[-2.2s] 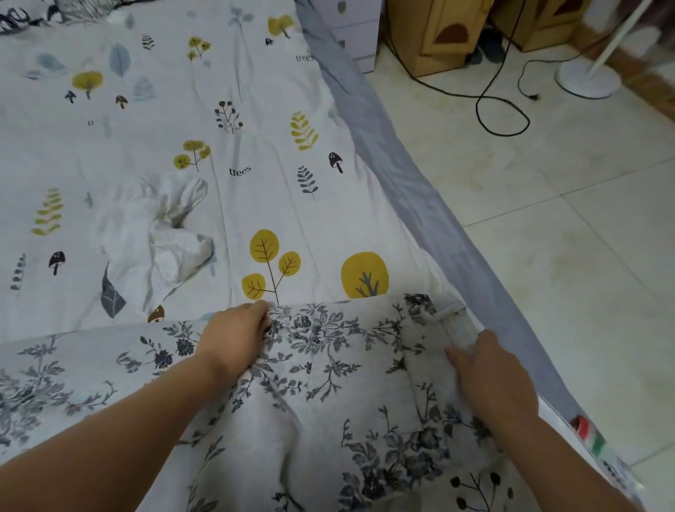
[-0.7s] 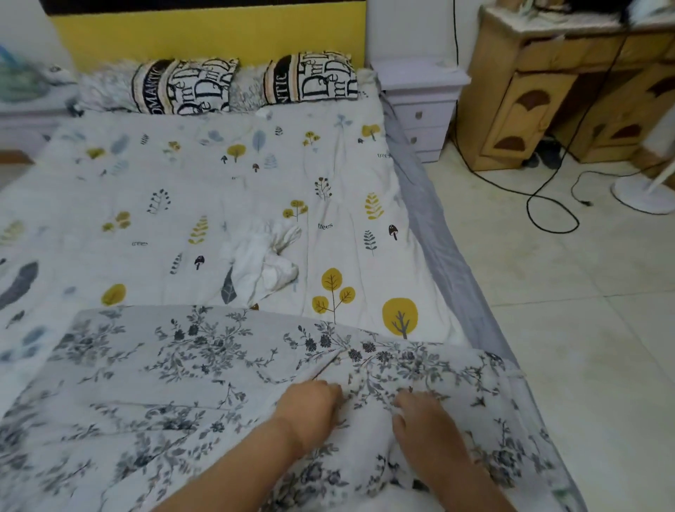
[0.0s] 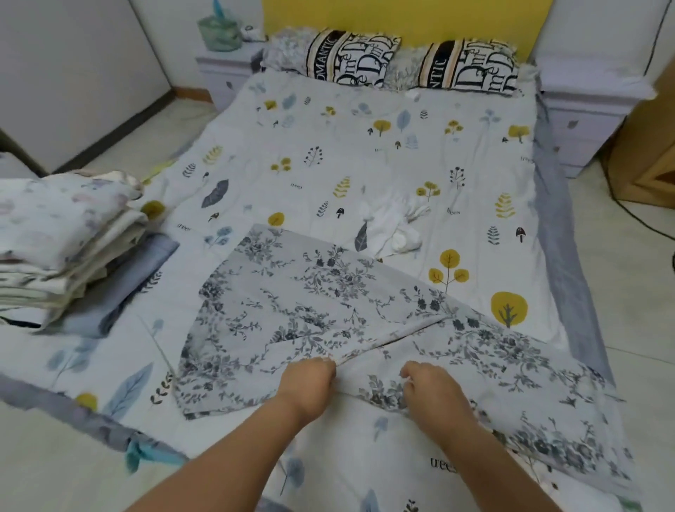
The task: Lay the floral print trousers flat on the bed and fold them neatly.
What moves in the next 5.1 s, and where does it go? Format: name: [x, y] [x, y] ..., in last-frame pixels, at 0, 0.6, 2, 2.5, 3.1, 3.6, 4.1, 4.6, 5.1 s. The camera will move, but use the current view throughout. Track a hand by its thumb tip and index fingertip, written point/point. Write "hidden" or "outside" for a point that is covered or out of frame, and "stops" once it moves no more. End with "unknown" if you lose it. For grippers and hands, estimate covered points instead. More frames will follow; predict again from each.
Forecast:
grey floral print trousers: [364, 338] [350, 327] [359, 317] [353, 310] [331, 297] [328, 304] [319, 311] [317, 307] [305, 307]
left hand: [325, 372]/[327, 374] [293, 380]/[289, 353] [254, 253]/[242, 253] [250, 240]/[236, 249] [204, 253]/[189, 255] [190, 284]/[181, 292] [168, 290]/[159, 287] [226, 290]/[226, 275] [211, 268]/[195, 253]
right hand: [412, 373]/[399, 364] [322, 350]/[316, 331] [374, 268]/[382, 266] [373, 260]/[386, 257] [352, 255]/[360, 257] [258, 323]/[277, 327] [251, 312]/[254, 325] [306, 308]/[329, 292] [299, 249]/[306, 245]

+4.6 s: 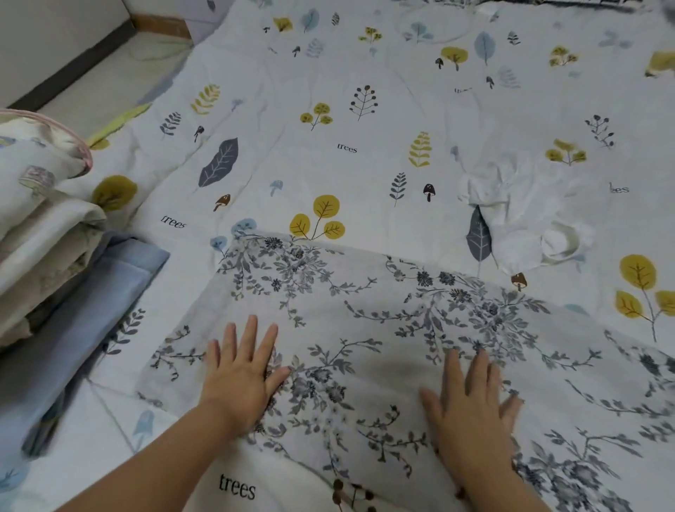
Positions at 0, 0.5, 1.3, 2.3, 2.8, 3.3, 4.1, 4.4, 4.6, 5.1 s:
grey floral print trousers: [443, 375] [412, 369] [362, 332] [493, 379] [622, 434] [641, 448] [657, 466] [660, 475] outside [665, 483]
left hand: [281, 367]/[265, 317] [233, 302]/[201, 274] [212, 324]/[204, 318] [485, 439]/[481, 379] [592, 442]/[573, 424] [505, 423]/[483, 360] [415, 357]/[410, 376] [423, 351]/[411, 367] [421, 328]/[408, 346] [428, 351]/[415, 344]
right hand: [425, 380]/[456, 343] [384, 260]/[390, 251] [334, 261]/[334, 237] [453, 327]/[457, 267] [607, 412]/[633, 394] [661, 423]/outside [438, 496]/[444, 493] [391, 507]/[404, 478] [425, 459]/[411, 489] [454, 476]/[425, 487]

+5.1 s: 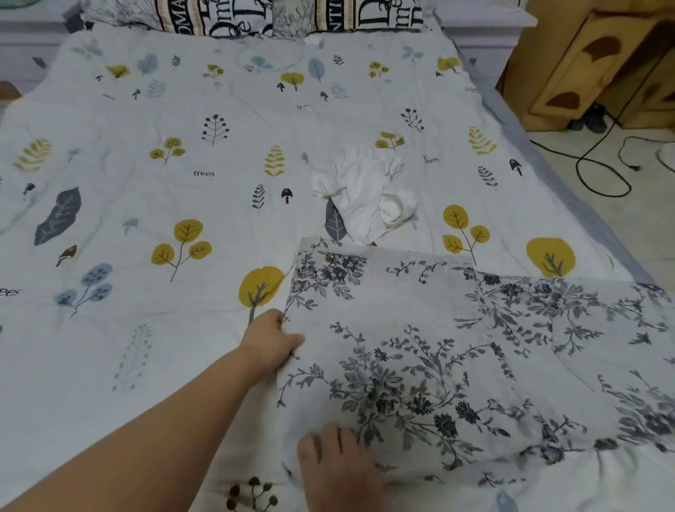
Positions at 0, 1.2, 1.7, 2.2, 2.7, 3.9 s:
grey floral print trousers: [485, 364] [488, 357] [494, 346] [484, 348] [538, 351] [394, 356]
left hand: [303, 332]/[290, 329] [417, 367]/[401, 367] [556, 386]/[529, 377] [550, 396]/[528, 358] [561, 340]/[542, 335] [386, 346]/[373, 308]
right hand: [328, 429]/[314, 453] [497, 410]/[479, 406] outside outside outside [455, 372]/[460, 372]

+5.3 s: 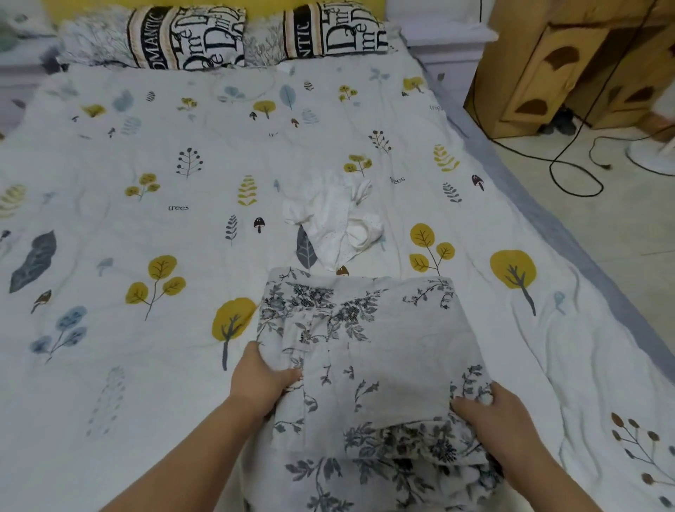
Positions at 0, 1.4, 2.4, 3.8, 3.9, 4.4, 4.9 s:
grey floral print trousers: [369, 391] hidden hidden outside outside outside outside

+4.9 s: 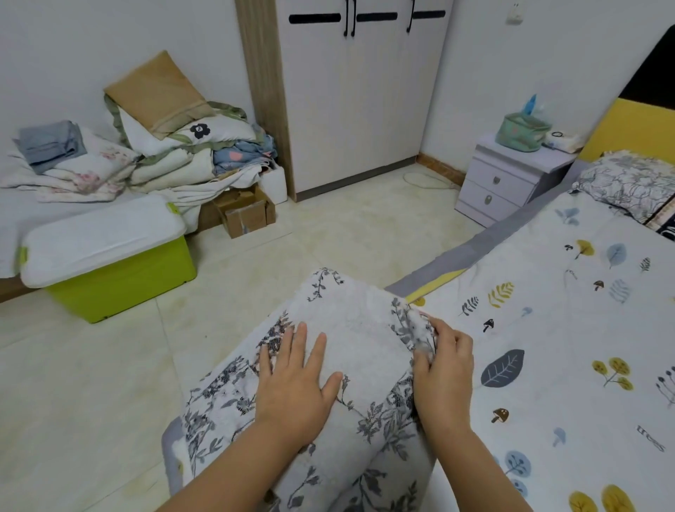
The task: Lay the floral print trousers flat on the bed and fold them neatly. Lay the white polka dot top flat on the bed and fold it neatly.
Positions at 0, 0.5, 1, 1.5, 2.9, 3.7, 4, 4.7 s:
left hand: [344, 367]/[321, 323] [337, 361]/[321, 323] [331, 360]/[326, 337] [360, 398]/[359, 397] unknown
right hand: [421, 350]/[432, 319] [371, 364]/[396, 334] [370, 367]/[364, 359] [411, 458]/[396, 446] unknown

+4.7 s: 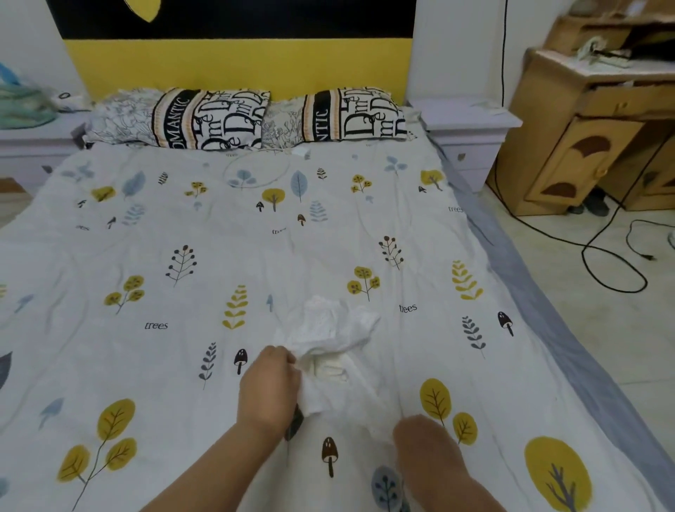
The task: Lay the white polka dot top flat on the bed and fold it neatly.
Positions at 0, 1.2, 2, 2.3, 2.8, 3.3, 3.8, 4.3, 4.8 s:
white polka dot top: [335, 364] hidden hidden hidden hidden hidden hidden outside outside

